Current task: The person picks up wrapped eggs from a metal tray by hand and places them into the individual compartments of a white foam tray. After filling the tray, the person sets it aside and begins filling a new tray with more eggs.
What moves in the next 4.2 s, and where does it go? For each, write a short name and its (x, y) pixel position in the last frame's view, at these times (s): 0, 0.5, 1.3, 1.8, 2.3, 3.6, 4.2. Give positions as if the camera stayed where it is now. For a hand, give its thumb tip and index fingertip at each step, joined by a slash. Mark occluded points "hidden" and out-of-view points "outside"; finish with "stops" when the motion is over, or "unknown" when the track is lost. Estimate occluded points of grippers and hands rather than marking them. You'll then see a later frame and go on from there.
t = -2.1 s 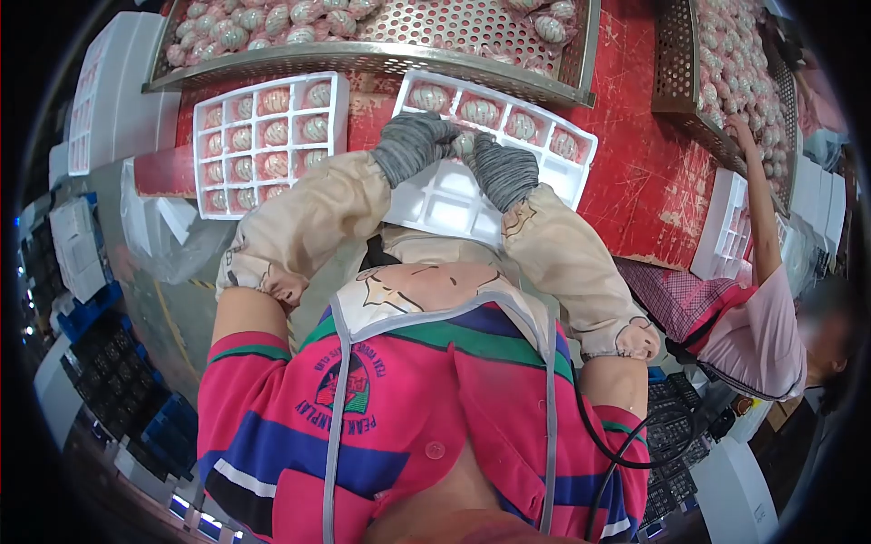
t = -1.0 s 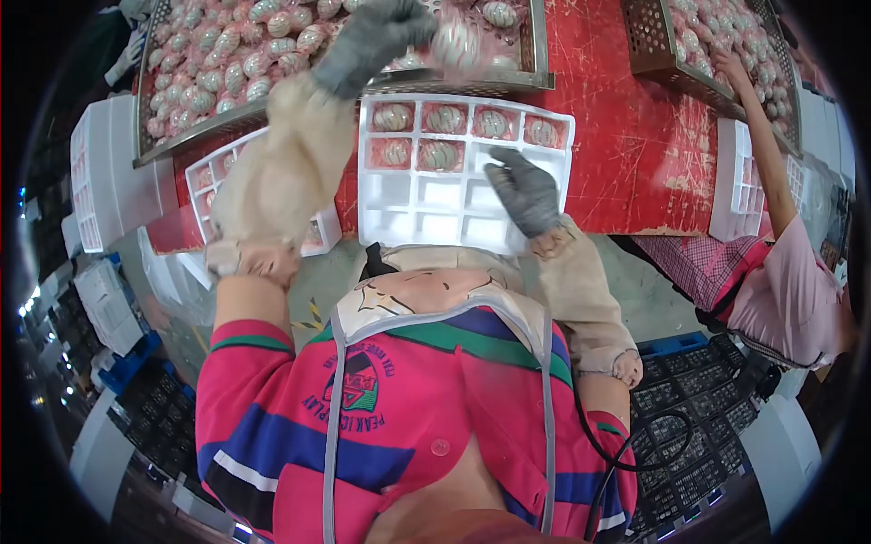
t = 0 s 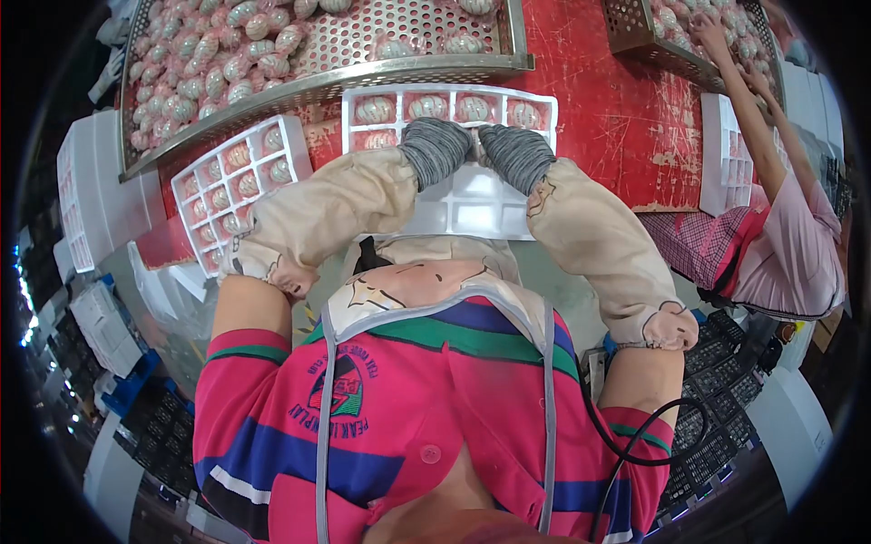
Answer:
wrapped egg: hidden hidden (536, 144) (523, 137) stops
left hand: (461, 154)/(453, 150) (475, 44)/(478, 30) (518, 157)/(522, 133) (519, 148)/(519, 130) (416, 51)/(410, 30) (363, 193)/(356, 172) (309, 21)/(306, 8)
right hand: (478, 153)/(487, 140) (479, 149)/(479, 132) (550, 159)/(554, 136) (540, 147)/(537, 141) (534, 150)/(536, 139) (390, 190)/(398, 176) (406, 187)/(407, 176)

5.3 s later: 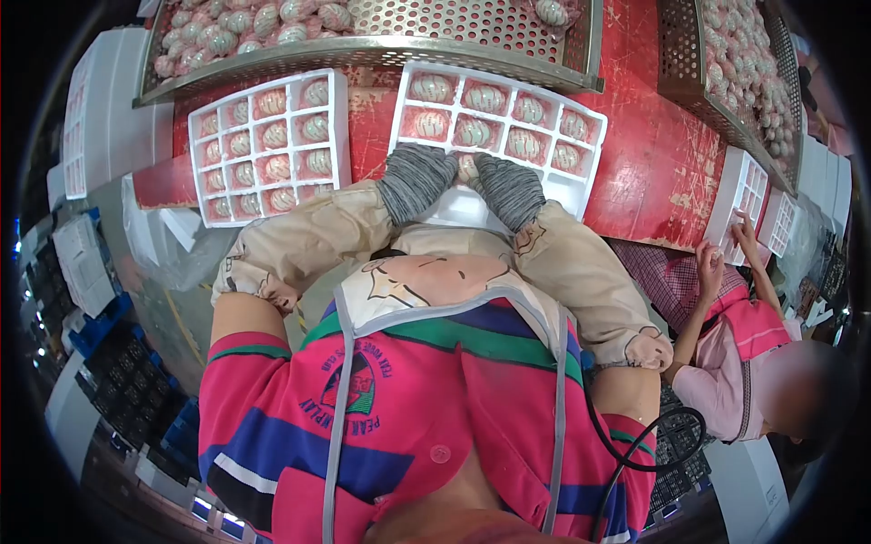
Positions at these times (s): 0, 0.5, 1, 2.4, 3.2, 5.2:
wrapped egg: hidden hidden hidden hidden (587, 192) (561, 189)
left hand: (449, 178)/(443, 167) outside outside outside (560, 205)/(590, 191) (555, 18)/outside
right hand: (469, 180)/(475, 160) (481, 182)/(469, 163) (475, 179)/(464, 164) (521, 186)/(533, 181) (597, 215)/(602, 205) (573, 201)/(580, 188)

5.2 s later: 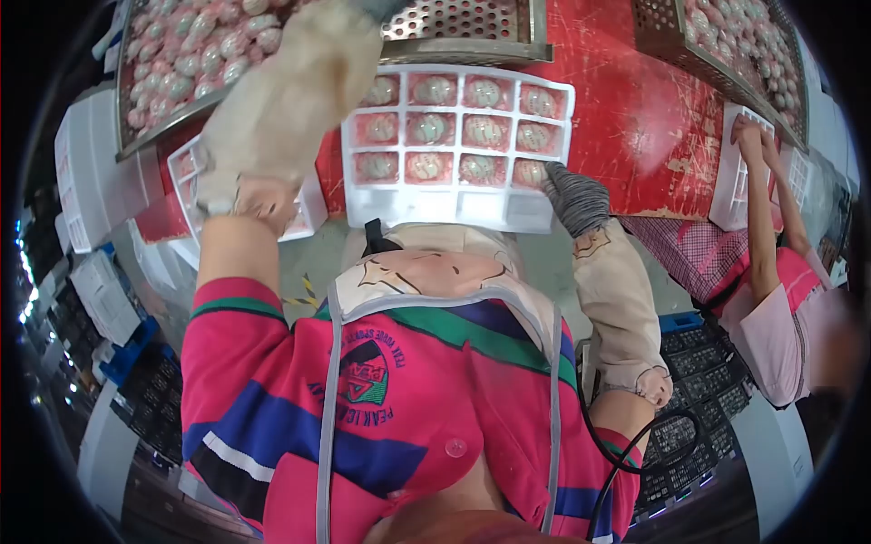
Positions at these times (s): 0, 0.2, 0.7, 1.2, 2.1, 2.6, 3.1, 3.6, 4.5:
wrapped egg: hidden (393, 139) (370, 214) (371, 210) (378, 203) stops
wrapped egg: hidden hidden hidden hidden hidden (414, 184) (426, 206) stops
left hand: outside (390, 165)/(400, 113) (356, 230)/(351, 201) (351, 216)/(350, 199) outside (377, 178)/(379, 178) (408, 200)/(405, 192) (407, 218)/(399, 209) (336, 63)/(328, 45)
right hand: (546, 184)/(554, 168) (543, 182)/(551, 167) (384, 228)/(393, 197) (378, 224)/(393, 198) (395, 210)/(398, 195) (477, 213)/(482, 195) (436, 229)/(443, 192) (433, 221)/(449, 197) (433, 204)/(444, 192)

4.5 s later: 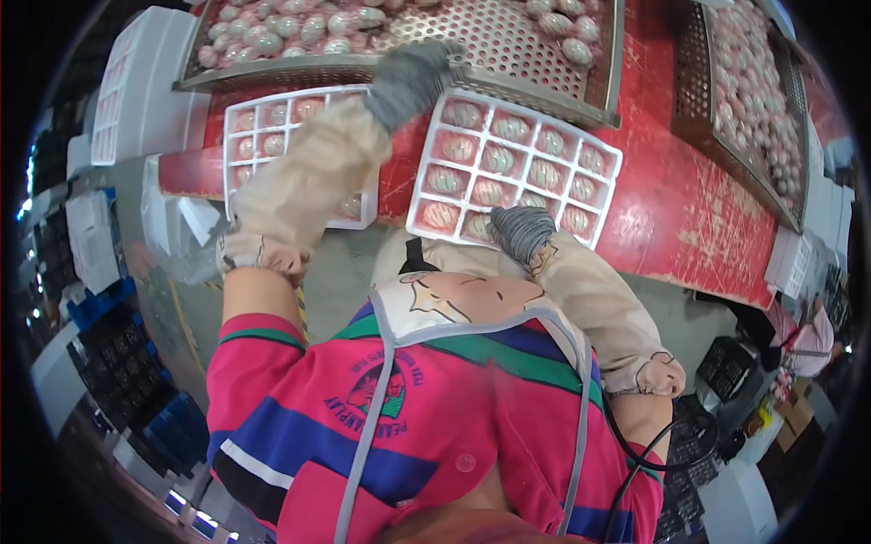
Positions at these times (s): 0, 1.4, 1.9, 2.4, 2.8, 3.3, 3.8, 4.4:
wrapped egg: hidden (523, 158) (529, 240) stops
left hand: (461, 74)/(455, 57) (517, 176)/(518, 175) (524, 262)/(521, 220) (514, 247)/(515, 232) (510, 239)/(507, 231) (516, 236)/(511, 232) (598, 42)/(593, 25) (579, 213)/(592, 182)
right hand: (493, 227)/(502, 219) (550, 249)/(552, 232) (541, 258)/(552, 252) (535, 260)/(552, 247) (544, 250)/(551, 242) (539, 245)/(540, 238) (542, 246)/(545, 235) (607, 263)/(605, 252)

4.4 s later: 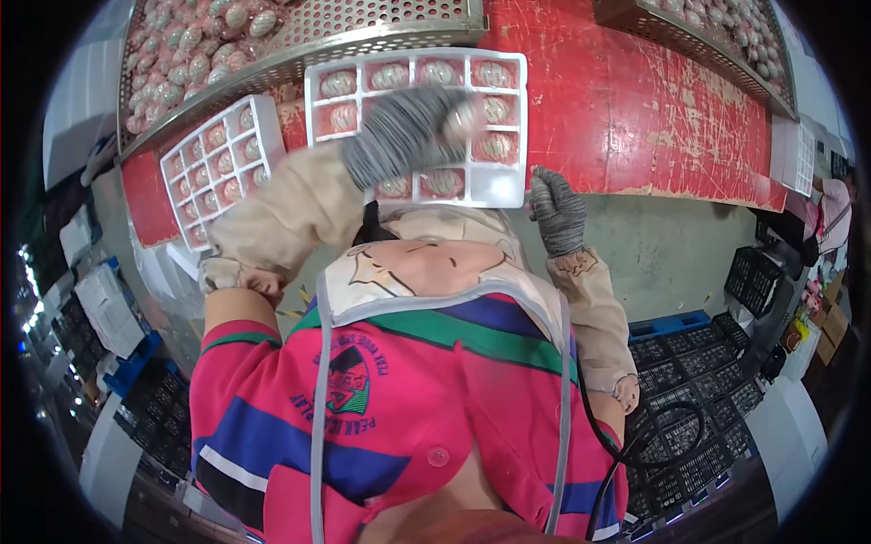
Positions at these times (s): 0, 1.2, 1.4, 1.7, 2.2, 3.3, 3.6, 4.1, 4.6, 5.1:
white foam compartment tray: (415, 129) (413, 130) (419, 126) (428, 135) (268, 175) (207, 185) (204, 187) (162, 200) (158, 208) (153, 209)
wrapped egg: (386, 112) (386, 112) (385, 115) (395, 123) (224, 182) (179, 189) (176, 191) (145, 206) stops
wrapped egg: (439, 110) (439, 110) (437, 111) (447, 124) (261, 163) (202, 172) (198, 175) (158, 190) (152, 195) (152, 195)
wrapped egg: (495, 109) (495, 109) (494, 105) (507, 121) (329, 128) (248, 142) (245, 146) (185, 166) (165, 180) (165, 180)
wrapped egg: (340, 153) (340, 153) (339, 156) (352, 163) (211, 229) (171, 226) (167, 229) (142, 239) stops
wrapped egg: hidden hidden (383, 154) (390, 165) (233, 225) (186, 217) (183, 220) (151, 229) stops
wrapped egg: (438, 147) (438, 147) (439, 149) (446, 163) (271, 207) (208, 206) (203, 209) (162, 217) stops
wrapped egg: (495, 147) (495, 147) (496, 142) (506, 159) (339, 175) (253, 180) (247, 183) (189, 194) (174, 205) (174, 205)
wrapped egg: (342, 188) (342, 188) (344, 195) (351, 202) (222, 266) (180, 251) (176, 256) (150, 259) stops
wrapped egg: (393, 185) (391, 189) (391, 190) (398, 200) (251, 255) (198, 242) (194, 247) (162, 250) stops
wrapped egg: (441, 182) (441, 182) (442, 183) (452, 197) (290, 243) (220, 233) (215, 237) (173, 240) stops
wrapped egg: (460, 122) (492, 188) (492, 183) (499, 199) (337, 228) (259, 215) (255, 218) (198, 221) (182, 231) (182, 231)
left hand: (455, 136)/(462, 97) (433, 160)/(418, 131) (319, 127)/(298, 121) (339, 142)/(327, 132) (196, 231)/(185, 213) (165, 221)/(163, 206) (161, 221)/(160, 206) (137, 224)/(132, 213) (153, 248)/(141, 246) (184, 271)/(172, 264)
right hand: (536, 185)/(532, 173) (530, 178)/(534, 162) (525, 146)/(525, 130) (519, 169)/(505, 148) (338, 194)/(333, 170) (237, 219)/(255, 185) (233, 183)/(237, 170) (180, 202)/(198, 174) unknown

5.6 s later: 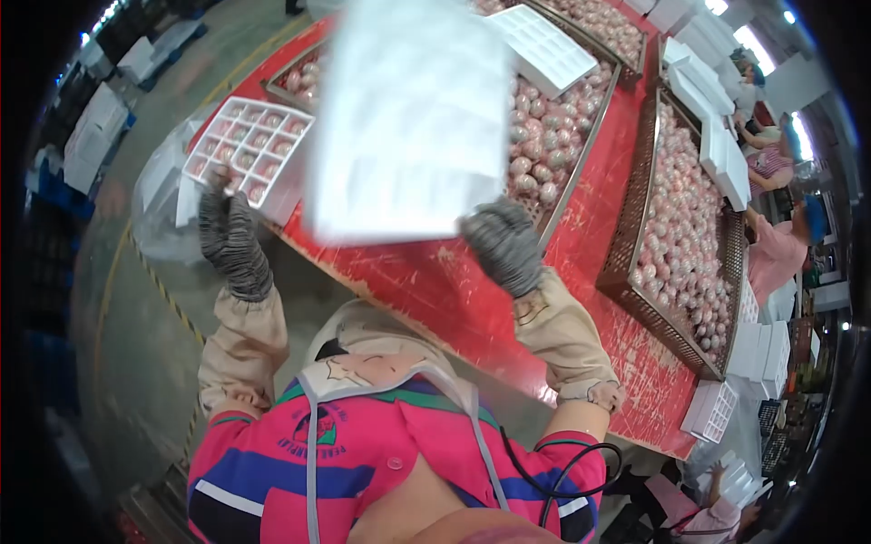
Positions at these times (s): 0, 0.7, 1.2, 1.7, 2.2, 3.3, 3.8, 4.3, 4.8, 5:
white foam compartment tray: (408, 120) (402, 269) (405, 255) stops
left hand: (233, 198)/(221, 178) (395, 129)/(401, 113) (456, 75)/(453, 55) (461, 99)/(456, 86) (470, 171)/(465, 165) (387, 185)/(394, 172) (376, 186)/(382, 171) (376, 189)/(374, 183) (386, 190)/(382, 184) (384, 192)/(379, 185)
right hand: (480, 237)/(467, 223) (484, 265)/(475, 259) (488, 209)/(492, 199) (490, 197)/(500, 193) (490, 197)/(501, 197) (398, 191)/(409, 187) (397, 194)/(407, 181) (390, 182)/(397, 171) (381, 207)/(387, 194) (396, 184)/(400, 177)

